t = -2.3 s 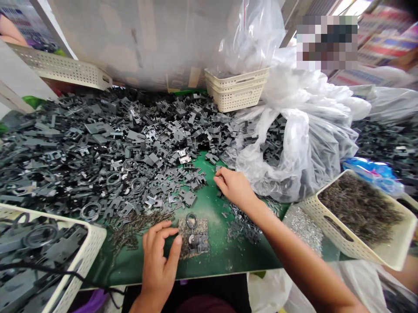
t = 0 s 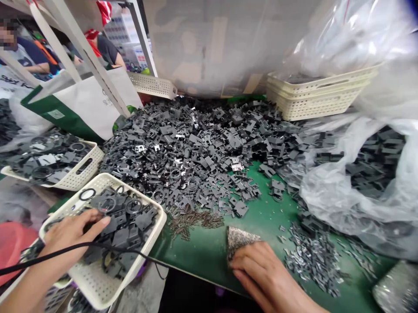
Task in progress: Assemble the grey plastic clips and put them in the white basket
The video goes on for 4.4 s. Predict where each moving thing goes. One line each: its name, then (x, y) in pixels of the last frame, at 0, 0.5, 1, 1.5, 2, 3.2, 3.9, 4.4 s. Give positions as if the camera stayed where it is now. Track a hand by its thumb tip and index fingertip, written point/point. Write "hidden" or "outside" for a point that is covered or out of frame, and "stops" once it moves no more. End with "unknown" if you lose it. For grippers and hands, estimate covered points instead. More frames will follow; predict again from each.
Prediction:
grey clip assembly with ring: (106, 213) (112, 206) (112, 206) (112, 206) hidden hidden hidden hidden
grey plastic clip base plate: hidden hidden hidden (199, 174) (232, 217) (249, 252) (249, 252) (242, 231)
right hand: (237, 274)/(230, 273) (241, 214)/(240, 208) (219, 164)/(221, 168) (261, 177)/(257, 183) (288, 229)/(289, 232) (265, 244)/(262, 247) (252, 236)/(248, 236) (247, 238)/(247, 230)

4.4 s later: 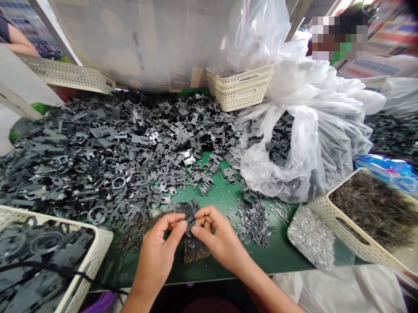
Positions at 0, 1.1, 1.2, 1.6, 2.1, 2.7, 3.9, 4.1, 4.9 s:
grey plastic clip base plate: (189, 223) (190, 240) (191, 239) (193, 238) (192, 241) (179, 256) (192, 251) (195, 251) (204, 258)
left hand: (184, 222)/(184, 218) (185, 234)/(185, 231) (182, 240)/(183, 234) (152, 260)/(142, 234) (138, 252)/(136, 251) (150, 268)/(149, 259) (181, 262)/(182, 268) (183, 260)/(185, 265) (195, 259)/(196, 267)
right hand: (192, 228)/(194, 220) (194, 238)/(193, 245) (193, 241)/(196, 246) (197, 232)/(200, 238) (195, 241)/(198, 247) (181, 258)/(184, 261) (196, 253)/(205, 263) (198, 256)/(208, 267) (209, 262)/(215, 270)

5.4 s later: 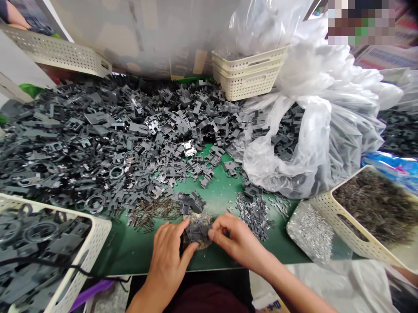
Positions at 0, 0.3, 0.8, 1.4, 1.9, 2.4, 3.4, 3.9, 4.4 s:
left hand: (192, 242)/(188, 222) (192, 242)/(186, 223) (193, 238)/(195, 231) (191, 245)/(190, 224) (191, 245)/(191, 230) (193, 244)/(199, 238) (193, 244)/(196, 236) (195, 243)/(198, 237) (171, 234)/(170, 224)
right hand: (209, 231)/(216, 241) (207, 230)/(213, 238) (206, 231)/(213, 238) (205, 235)/(211, 243) (204, 237)/(210, 247) (204, 234)/(214, 242) (201, 234)/(208, 238) (206, 227)/(207, 234) (143, 184)/(142, 183)

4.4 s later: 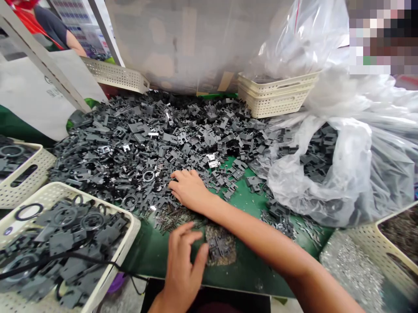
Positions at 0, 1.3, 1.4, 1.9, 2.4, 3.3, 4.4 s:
grey plastic clip base plate: (219, 247) hidden hidden hidden (225, 267) (227, 263) (225, 255)
grey plastic ring piece: (172, 184) (208, 250) (209, 251) (215, 257) (218, 255) (217, 254) (220, 234)
left hand: (198, 244)/(198, 234) (215, 256)/(214, 238) (215, 257)/(215, 238) (218, 258)/(222, 242) (218, 256)/(223, 248) (217, 255)/(219, 247) (218, 253)/(216, 243)
right hand: (173, 190)/(171, 189) (224, 254)/(216, 246) (224, 255)/(218, 250) (216, 260)/(207, 248) (233, 252)/(229, 250) (225, 246)/(232, 248) (241, 195)/(246, 197)

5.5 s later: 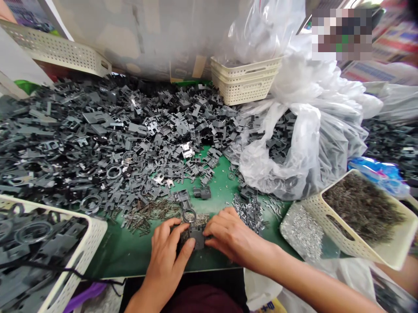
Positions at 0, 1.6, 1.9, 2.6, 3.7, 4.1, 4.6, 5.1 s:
grey plastic ring piece: (189, 218) outside outside stops
grey plastic clip base plate: hidden (177, 199) (183, 200) (175, 176) (191, 232) (189, 227) (190, 228) (196, 231)
left hand: (187, 240)/(188, 227) outside unknown
right hand: (207, 242)/(206, 240) (185, 246)/(180, 250) (182, 205)/(183, 194) (170, 184)/(171, 171) (228, 205)/(229, 207) (194, 227)/(195, 231) (195, 229)/(196, 233) (199, 233)/(201, 239)

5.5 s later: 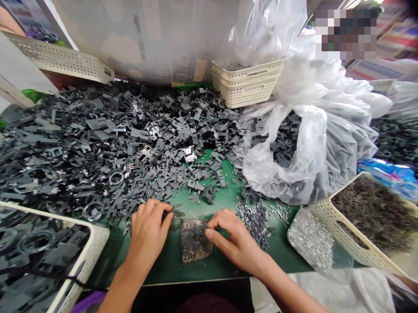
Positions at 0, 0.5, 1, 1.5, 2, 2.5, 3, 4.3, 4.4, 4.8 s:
grey plastic clip base plate: (195, 237) (191, 234) (191, 232) (195, 240) (192, 234) (191, 232) (195, 239) (195, 247) hidden hidden
grey plastic ring piece: hidden hidden hidden hidden hidden hidden (147, 174) (182, 232) (184, 243) (181, 249)
left hand: (168, 213)/(170, 211) (166, 211)/(164, 211) (179, 225)/(180, 230) (186, 250)/(182, 224) (186, 251)/(193, 238) (185, 251)/(196, 243) (188, 253)/(188, 234) (184, 241)/(182, 224) (190, 246)/(185, 227) (190, 245)/(189, 229)
right hand: (207, 229)/(211, 238) (197, 215)/(200, 222) (193, 222)/(198, 231) (205, 236)/(212, 250) (201, 236)/(209, 244) (200, 237)/(211, 239) (144, 174)/(147, 178) (191, 243)/(188, 232) (198, 240)/(191, 230) (199, 239)/(196, 238)

